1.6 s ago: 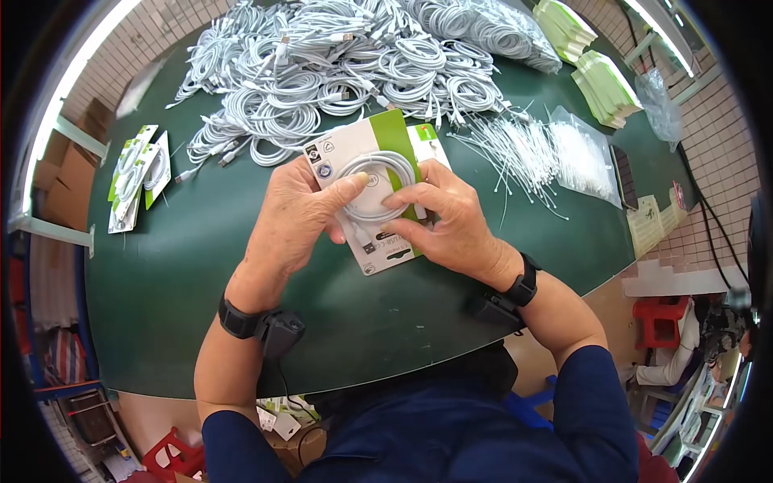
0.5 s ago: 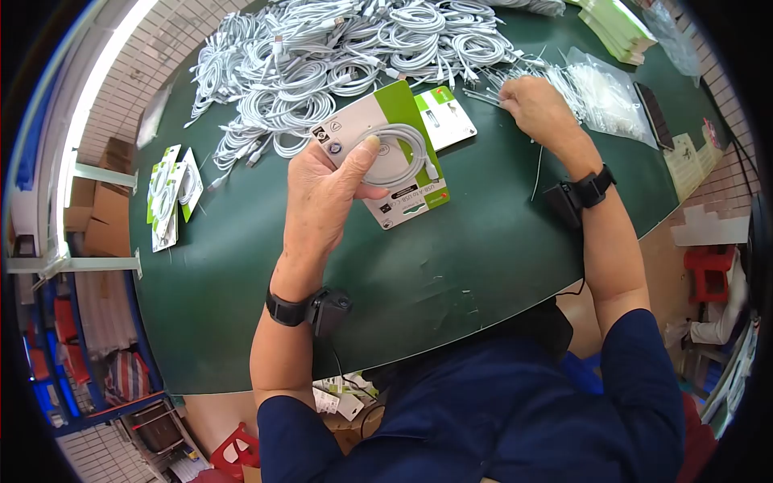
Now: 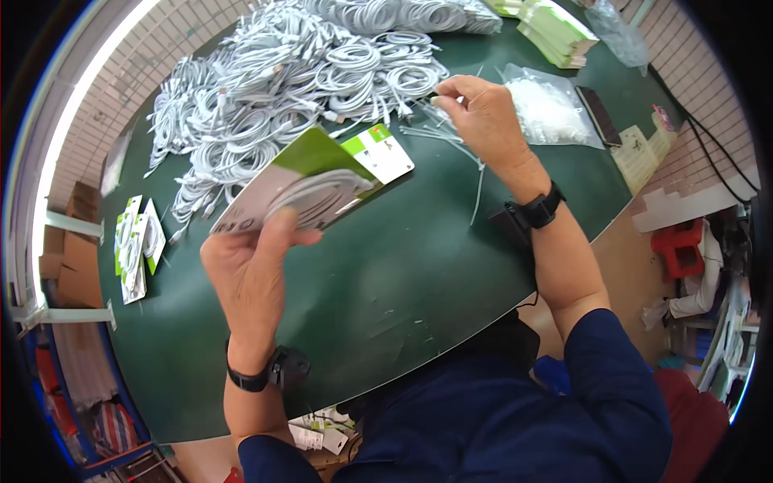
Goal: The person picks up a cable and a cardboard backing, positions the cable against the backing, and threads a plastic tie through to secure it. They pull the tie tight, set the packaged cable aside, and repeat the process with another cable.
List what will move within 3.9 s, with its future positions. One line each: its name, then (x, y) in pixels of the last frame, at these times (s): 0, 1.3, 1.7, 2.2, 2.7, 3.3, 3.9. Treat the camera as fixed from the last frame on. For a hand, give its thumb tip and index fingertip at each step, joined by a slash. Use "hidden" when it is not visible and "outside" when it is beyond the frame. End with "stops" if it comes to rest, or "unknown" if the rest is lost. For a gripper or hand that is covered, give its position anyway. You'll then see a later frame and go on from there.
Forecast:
green and white cardboard backing: (298, 187) (314, 189) (318, 190) (318, 193) (318, 199) (406, 249) (348, 235)
coiled white cable: (312, 199) hidden hidden hidden hidden (403, 268) (351, 234)
white plastic zip tie: (423, 99) (392, 178) (419, 189) (412, 206) (385, 215) (413, 218) (349, 226)
left hand: (288, 211)/(287, 185) (335, 209)/(322, 187) (340, 212)/(315, 209) (340, 212)/(318, 210) (348, 224)/(336, 219) (388, 260)/(379, 259) (315, 197)/(319, 192)
right hand: (437, 98)/(439, 92) (390, 183)/(386, 176) (401, 203)/(407, 186) (394, 219)/(396, 204) (385, 215)/(377, 215) (411, 227)/(394, 221) (380, 224)/(353, 233)

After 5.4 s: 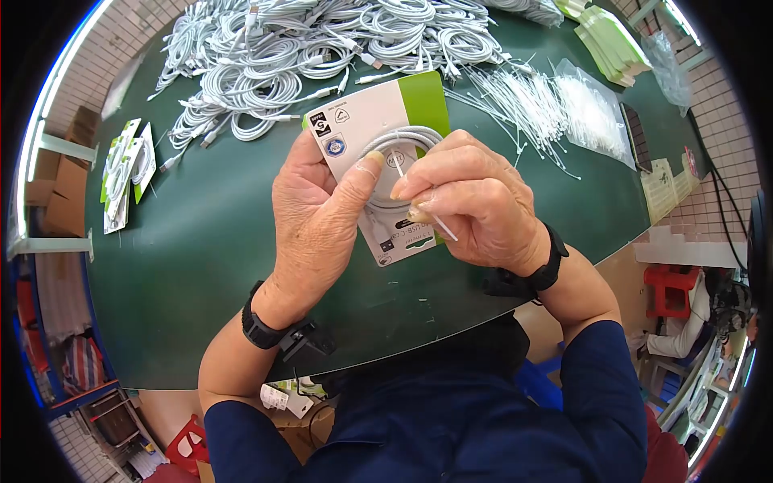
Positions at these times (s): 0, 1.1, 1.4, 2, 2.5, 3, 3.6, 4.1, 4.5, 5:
green and white cardboard backing: (384, 167) (393, 177) (403, 188) (404, 194) (400, 186) (400, 186) (402, 189) (400, 193) (399, 194) (418, 206)
coiled white cable: (396, 169) (396, 174) (405, 188) (411, 194) (403, 186) (404, 186) (405, 189) (404, 195) (404, 194) (425, 212)
white plastic zip tie: (423, 208) (429, 205) (427, 153) (419, 139) (407, 153) (407, 154) (405, 161) (414, 179) (416, 174) (432, 200)
left hand: (372, 159)/(364, 114) (382, 164)/(374, 121) (394, 171)/(390, 134) (398, 176)/(395, 137) (390, 169)/(384, 129) (389, 169)/(384, 127) (392, 171)/(386, 131) (401, 174)/(391, 139) (402, 174)/(389, 133) (417, 198)/(410, 153)
right hand: (405, 212)/(424, 203) (405, 203)/(427, 195) (414, 174)/(436, 160) (431, 160)/(412, 147) (424, 180)/(411, 178) (424, 178)/(414, 176) (422, 170)/(411, 163) (414, 167)/(409, 157) (419, 158)/(411, 145) (427, 136)/(408, 145)

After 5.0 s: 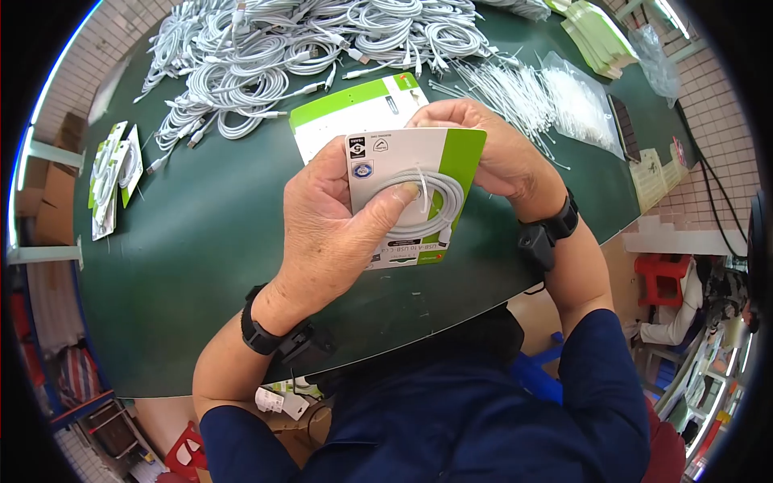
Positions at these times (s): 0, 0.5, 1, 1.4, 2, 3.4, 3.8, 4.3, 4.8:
green and white cardboard backing: (411, 197) (414, 200) (416, 208) (401, 206) (363, 163) (405, 143) (401, 140) (396, 150) (245, 139)
coiled white cable: (418, 203) (419, 208) (422, 216) (409, 211) (368, 159) (403, 134) (403, 130) (399, 141) (231, 125)
white plastic zip tie: (424, 191) (418, 192) (416, 188) (404, 177) (358, 126) (386, 102) (392, 96) (394, 105) hidden
left hand: (409, 189)/(400, 143) (412, 190)/(399, 145) (412, 194)/(399, 147) (400, 178)/(381, 145) (349, 129)/(329, 107) (399, 184)/(407, 166) (389, 178)/(402, 149) (377, 150)/(371, 146) (222, 149)/(220, 137)
right hand: (417, 127)/(398, 137) (423, 152)/(413, 156) (397, 138)/(420, 132) (418, 111)/(431, 99) (388, 153)/(400, 111) (415, 117)/(427, 101) (408, 112)/(424, 95) (424, 118)/(431, 101) (410, 124)/(405, 78)

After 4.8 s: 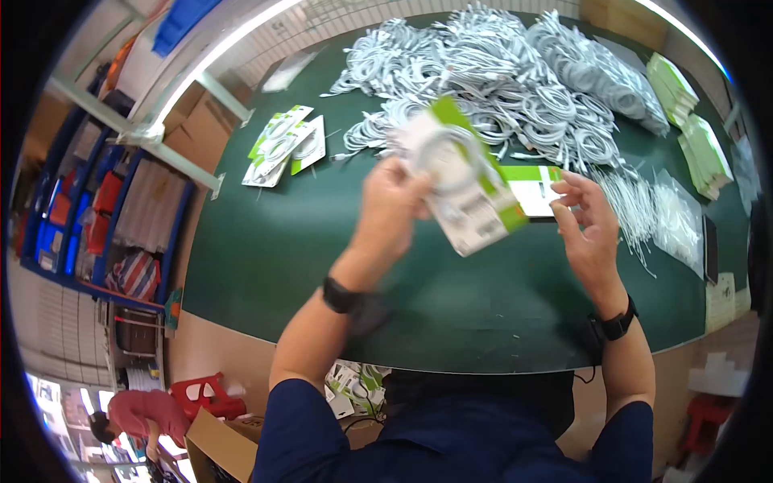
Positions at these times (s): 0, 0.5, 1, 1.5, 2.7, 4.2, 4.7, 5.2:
green and white cardboard backing: (457, 176) (291, 155) stops
coiled white cable: (448, 162) (289, 158) stops
coiled white cable: hidden hidden (427, 141) (431, 137) (561, 177) (514, 245) (517, 237) (546, 196)
left hand: (432, 174)/(428, 165) (415, 176)/(412, 158) (428, 146)/(444, 135) (422, 148)/(423, 127) (516, 202)/(539, 184) (514, 239)/(523, 218) (521, 231)/(520, 214) (556, 256)/(579, 197)
right hand: (556, 208)/(561, 175) (540, 217)/(540, 208) (537, 223)/(538, 217) (535, 223)/(537, 218) (582, 180)/(565, 170) (528, 238)/(528, 263) (530, 242)/(531, 255) (570, 193)/(557, 214)

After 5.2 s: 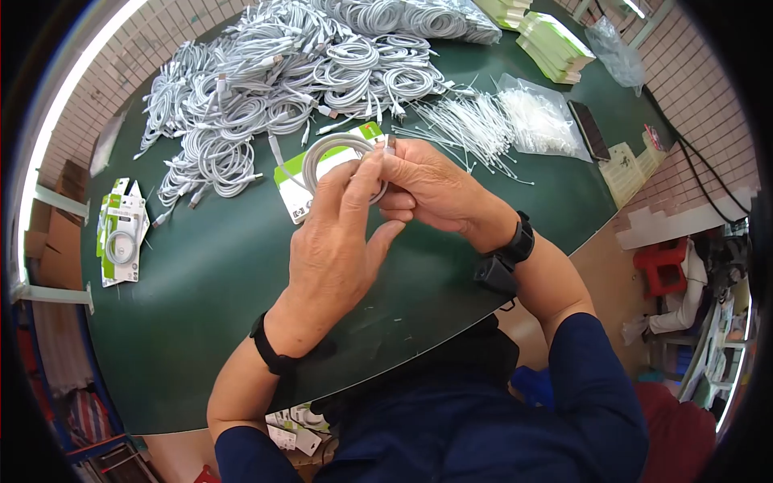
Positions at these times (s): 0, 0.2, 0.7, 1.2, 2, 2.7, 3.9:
coiled white cable: (343, 169) (338, 173) (330, 170) (350, 183) (359, 182) (352, 165) (362, 146)
left hand: (390, 225)/(379, 152) (375, 218)/(376, 155) (357, 201)/(363, 185) (359, 212)/(374, 200) (349, 222)/(372, 209) (345, 208)/(358, 196) (340, 205)/(326, 139)
right hand: (372, 151)/(368, 181) (368, 150)/(348, 159) (363, 160)/(341, 137) (363, 218)/(347, 182) (387, 208)/(380, 181) (378, 194)/(374, 171) (381, 183)/(377, 167)

